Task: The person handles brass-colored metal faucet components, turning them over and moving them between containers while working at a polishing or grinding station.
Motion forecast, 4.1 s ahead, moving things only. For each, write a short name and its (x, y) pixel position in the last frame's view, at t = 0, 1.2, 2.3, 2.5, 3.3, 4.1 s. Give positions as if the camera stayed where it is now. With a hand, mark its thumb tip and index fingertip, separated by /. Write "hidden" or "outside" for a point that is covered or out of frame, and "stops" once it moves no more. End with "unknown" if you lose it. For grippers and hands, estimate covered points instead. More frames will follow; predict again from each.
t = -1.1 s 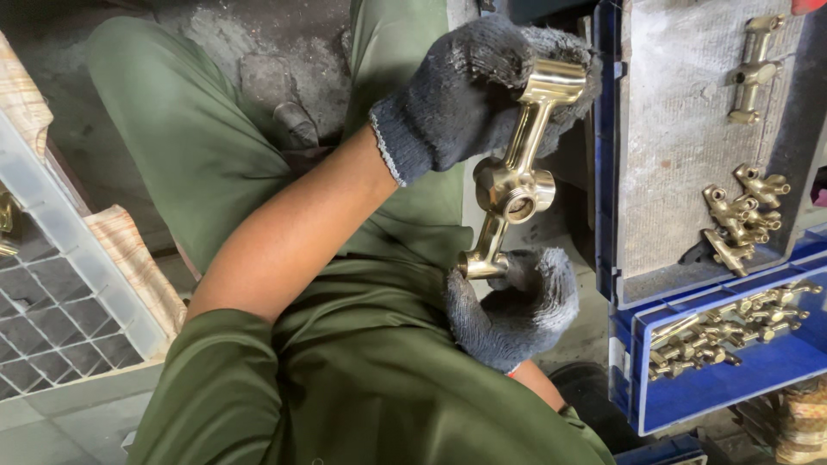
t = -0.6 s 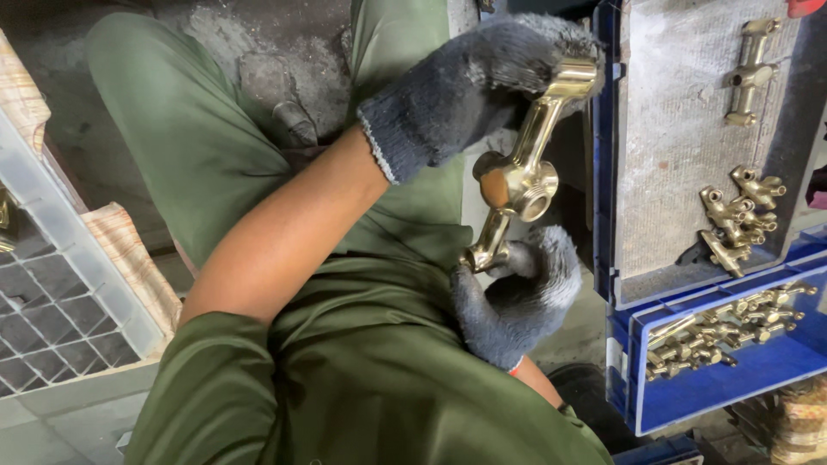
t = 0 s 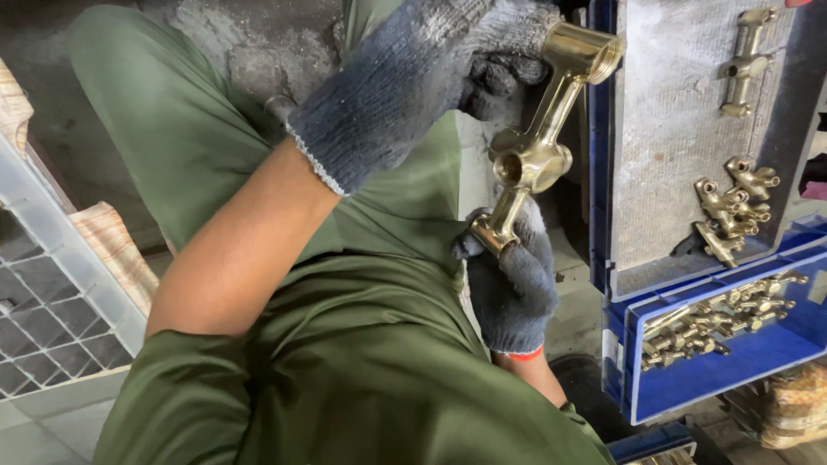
polished brass faucet body: (532, 152) (523, 163) (513, 208) (519, 209) (524, 197) (433, 150)
left hand: (488, 66)/(516, 37) (529, 161)/(517, 93) (435, 299)/(452, 294) (443, 297)/(462, 297) (447, 293)/(473, 291) (403, 254)/(379, 183)
right hand: (518, 253)/(501, 190) (481, 230)/(494, 185) (632, 166)/(635, 57) (618, 142)/(628, 60) (590, 114)/(580, 91) (515, 98)/(472, 86)

